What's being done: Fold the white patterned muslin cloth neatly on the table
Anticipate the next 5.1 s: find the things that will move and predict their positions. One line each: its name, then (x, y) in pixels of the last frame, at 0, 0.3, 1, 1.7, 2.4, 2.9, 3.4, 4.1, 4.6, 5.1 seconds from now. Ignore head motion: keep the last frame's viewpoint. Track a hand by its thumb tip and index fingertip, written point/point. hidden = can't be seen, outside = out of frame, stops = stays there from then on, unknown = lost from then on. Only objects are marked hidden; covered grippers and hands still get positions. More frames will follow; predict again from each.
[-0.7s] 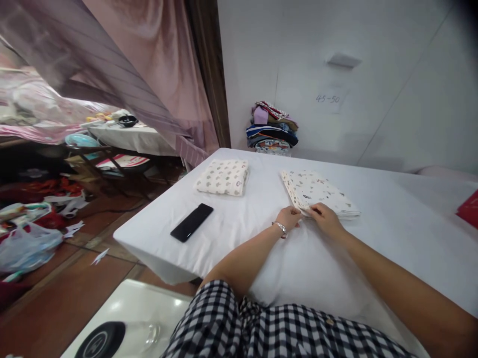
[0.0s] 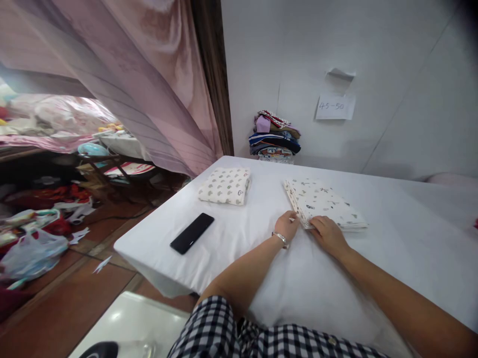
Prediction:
white muslin cloth with plant and animal print: (323, 202) (326, 201) (324, 205) (319, 203) (329, 210) (345, 246) (336, 245) (335, 243) (341, 240) (343, 238)
left hand: (298, 220)/(298, 215) (314, 209)/(315, 201) (300, 191)/(290, 185) (303, 189)/(294, 183) (317, 226)/(313, 216) (332, 228)/(329, 218) (325, 218)/(314, 205) (307, 213)/(298, 201) (307, 242)/(296, 229) (302, 247)/(296, 249)
right hand: (310, 227)/(307, 226) (313, 230)/(305, 225) (307, 241)/(303, 222) (330, 218)/(326, 206) (353, 219)/(356, 225) (366, 235)/(365, 233) (333, 220)/(335, 212) (345, 218)/(348, 211) (381, 259)/(381, 248) (312, 255)/(311, 257)

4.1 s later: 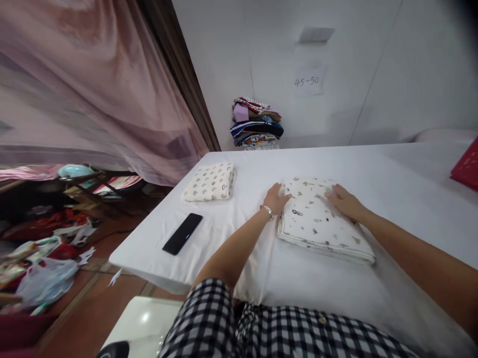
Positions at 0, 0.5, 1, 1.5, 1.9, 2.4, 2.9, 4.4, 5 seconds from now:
left hand: (290, 195)/(282, 185) (291, 223)/(282, 212) (286, 228)/(281, 231) (287, 233)/(283, 236) (286, 234)/(284, 238) (288, 236)/(286, 237) (285, 238)/(286, 237) (283, 238)/(282, 241) (283, 238)/(282, 240)
right hand: (326, 193)/(330, 186) (359, 225)/(361, 215) (294, 234)/(294, 236) (292, 231)/(292, 237) (291, 234)/(290, 239) (289, 235)/(291, 237) (292, 234)/(289, 236) (284, 201)/(284, 188) (279, 193)/(280, 184)

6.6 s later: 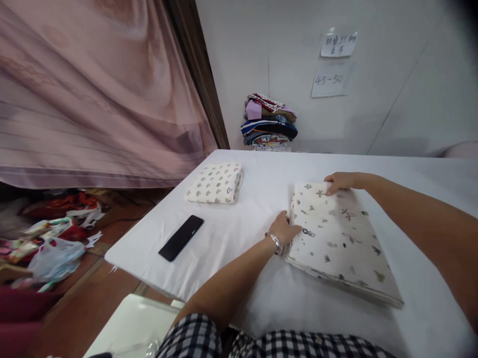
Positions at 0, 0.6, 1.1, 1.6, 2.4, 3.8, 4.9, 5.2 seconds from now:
white muslin cloth with plant and animal print: (336, 237) (346, 233) (342, 223) (311, 188) (308, 219) stops
left hand: (301, 228)/(289, 215) (308, 237)/(303, 225) (303, 233)/(299, 225) (279, 210)/(286, 206) (268, 228)/(267, 222) (262, 224)/(254, 235) (260, 235)/(257, 240) (259, 237)/(255, 235)
right hand: (326, 193)/(322, 189) (361, 188)/(357, 179) (366, 174)/(360, 169) (350, 188)/(346, 183) (371, 235)/(368, 235) unknown

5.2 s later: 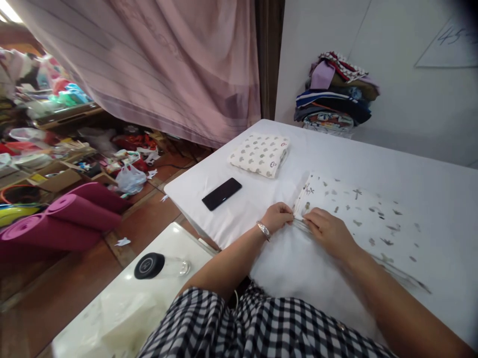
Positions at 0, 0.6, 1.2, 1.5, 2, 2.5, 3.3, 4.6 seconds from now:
white muslin cloth with plant and animal print: (360, 222) (362, 222) (354, 217) (352, 216) (353, 216) (352, 215) (355, 220) (351, 217)
left hand: (293, 217)/(291, 214) (299, 213)/(292, 211) (293, 213)/(289, 209) (292, 211)/(289, 207) (291, 208)/(288, 204) (290, 207)/(287, 204) (308, 215)/(311, 210) (320, 233)/(320, 233)
right hand: (308, 219)/(303, 222) (302, 223)/(300, 226) (347, 255)/(333, 251) (444, 284)/(436, 279) (420, 265)/(428, 282) (407, 267)/(412, 280) (402, 264)/(393, 263) (377, 269)/(360, 256)

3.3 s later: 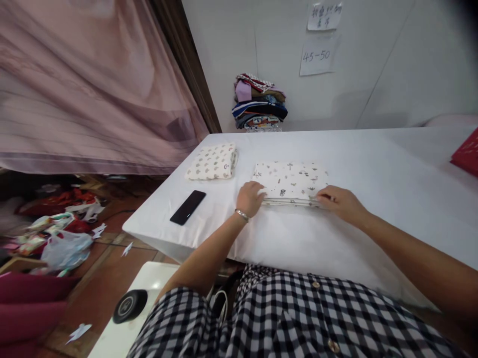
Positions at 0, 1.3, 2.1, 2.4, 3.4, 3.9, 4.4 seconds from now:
left hand: (263, 194)/(263, 190) (275, 203)/(276, 204) (274, 184)/(269, 174) (273, 186)/(267, 177) (261, 188)/(248, 179) (276, 207)/(277, 191) (283, 208)/(287, 188)
right hand: (320, 197)/(318, 199) (313, 209)/(303, 206) (305, 192)/(301, 180) (307, 191)/(305, 180) (324, 191)/(329, 185) unknown

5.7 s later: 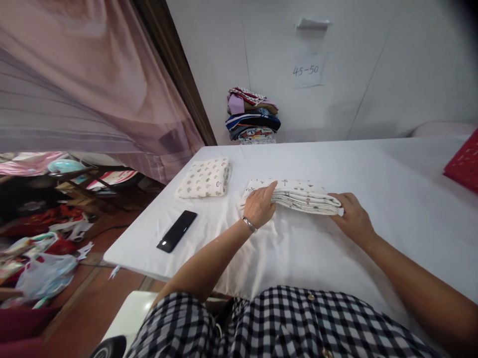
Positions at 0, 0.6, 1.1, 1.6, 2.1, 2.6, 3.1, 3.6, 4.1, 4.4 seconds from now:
white muslin cloth with plant and animal print: (293, 196) (325, 201) (309, 212) (307, 214) (300, 213) (308, 205) (308, 206) (308, 206) (301, 213) (301, 212)
left hand: (270, 203)/(277, 182) (283, 178)/(284, 161) (283, 188)/(280, 186) (276, 193)/(271, 190) (274, 192)/(270, 192) (275, 193)/(270, 192) (272, 183)/(268, 185) (281, 203)/(279, 192) (282, 204)/(279, 192) (290, 204)/(280, 190)
right hand: (328, 210)/(327, 195) (342, 145)/(341, 140) (314, 174)/(314, 173) (310, 175)/(316, 175) (301, 180)/(301, 170) (276, 238)/(265, 216) (275, 248)/(263, 223) (284, 235)/(272, 214) (295, 197)/(294, 186) (299, 186)/(301, 177)

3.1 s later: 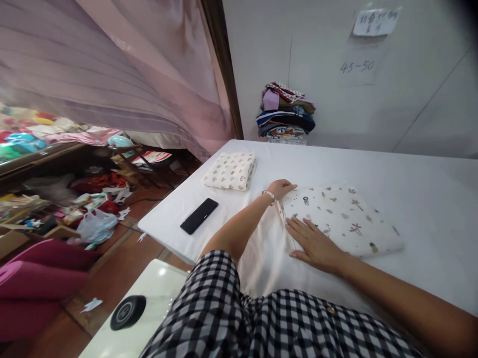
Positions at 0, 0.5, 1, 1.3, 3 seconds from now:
white muslin cloth with plant and animal print: (338, 220) (338, 220) (326, 225) (325, 224) hidden
left hand: (298, 187)/(292, 188) (305, 210)/(304, 197) (306, 211)/(304, 197) (315, 212)/(306, 196) unknown
right hand: (292, 256)/(284, 226) (305, 245)/(295, 220) (321, 206)/(322, 194) (329, 195)/(331, 185) unknown

